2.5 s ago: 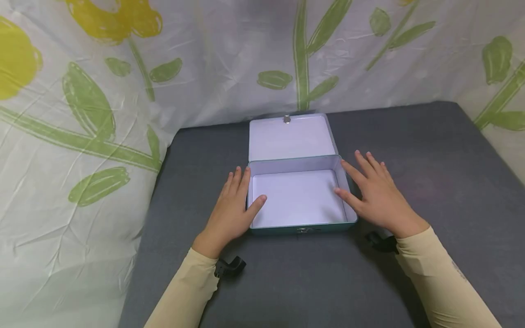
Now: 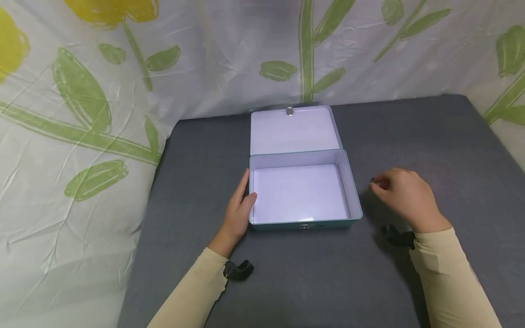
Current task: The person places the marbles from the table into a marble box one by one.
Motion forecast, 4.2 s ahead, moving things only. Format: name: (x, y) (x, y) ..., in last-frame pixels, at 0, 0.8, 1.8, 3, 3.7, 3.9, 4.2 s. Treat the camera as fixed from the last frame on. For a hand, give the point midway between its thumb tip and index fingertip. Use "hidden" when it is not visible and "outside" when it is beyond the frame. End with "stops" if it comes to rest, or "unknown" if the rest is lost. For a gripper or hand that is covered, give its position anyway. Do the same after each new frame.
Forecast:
yellow-green glass marble: (372, 182) (346, 155) (286, 141) (257, 167) (259, 176) (260, 178) (262, 183)
right hand: (367, 185) (342, 158) (282, 144) (252, 167) (254, 176) (256, 178) (256, 183)

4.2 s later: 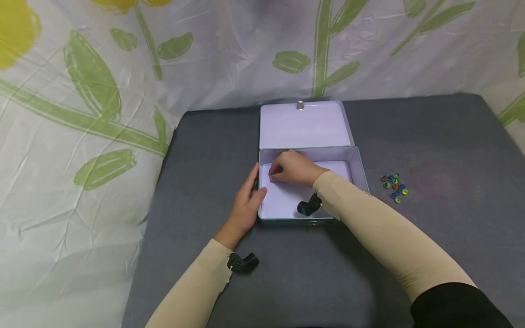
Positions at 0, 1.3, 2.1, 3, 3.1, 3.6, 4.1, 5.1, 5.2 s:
right hand: (265, 178) (275, 147) (312, 140) (357, 138) (366, 140) (389, 151) (398, 167) (392, 172) (395, 170)

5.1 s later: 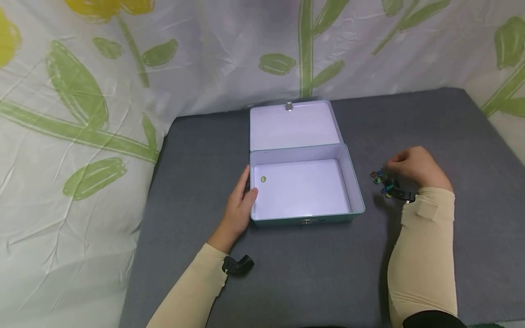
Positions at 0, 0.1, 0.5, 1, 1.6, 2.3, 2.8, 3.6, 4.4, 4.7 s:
teal glass marble: (386, 169) (386, 166) (390, 154) (376, 142) (350, 138) (313, 142) (294, 144) (268, 152) (267, 168) (268, 171)
right hand: (381, 167) (383, 166) (385, 153) (371, 143) (347, 139) (311, 144) (292, 144) (265, 155) (264, 170) (265, 174)

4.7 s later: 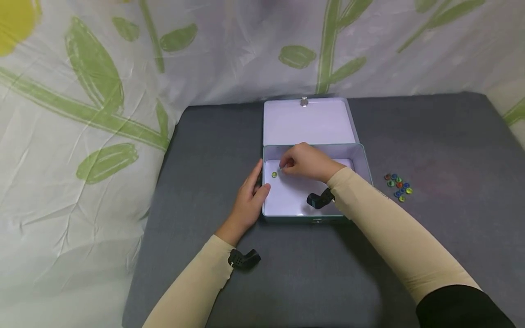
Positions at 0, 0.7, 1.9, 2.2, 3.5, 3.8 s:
teal glass marble: (281, 168) (281, 173) (282, 180) stops
right hand: (278, 170) (278, 175) (280, 165) (282, 155) (338, 151) (357, 150)

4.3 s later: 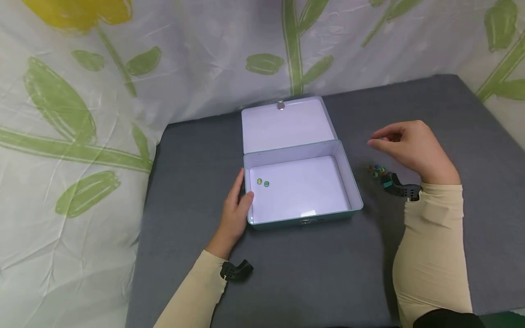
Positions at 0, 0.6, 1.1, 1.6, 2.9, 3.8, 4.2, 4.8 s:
red-brown glass marble: (371, 168) (371, 168) (370, 166) (368, 165) (347, 146) (290, 150) (273, 153) (269, 170)
right hand: (365, 143) (371, 156) (365, 166) (363, 167) (343, 147) (288, 153) (271, 157) (267, 171)

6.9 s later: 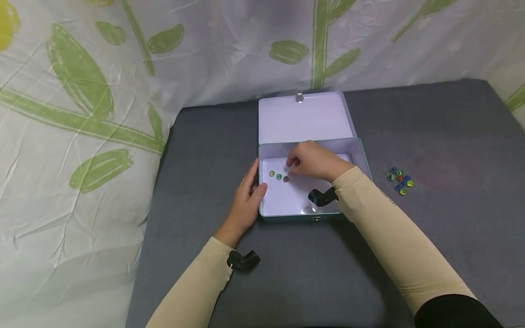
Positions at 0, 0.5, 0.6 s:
right hand: (284, 170) (288, 161) (288, 160)

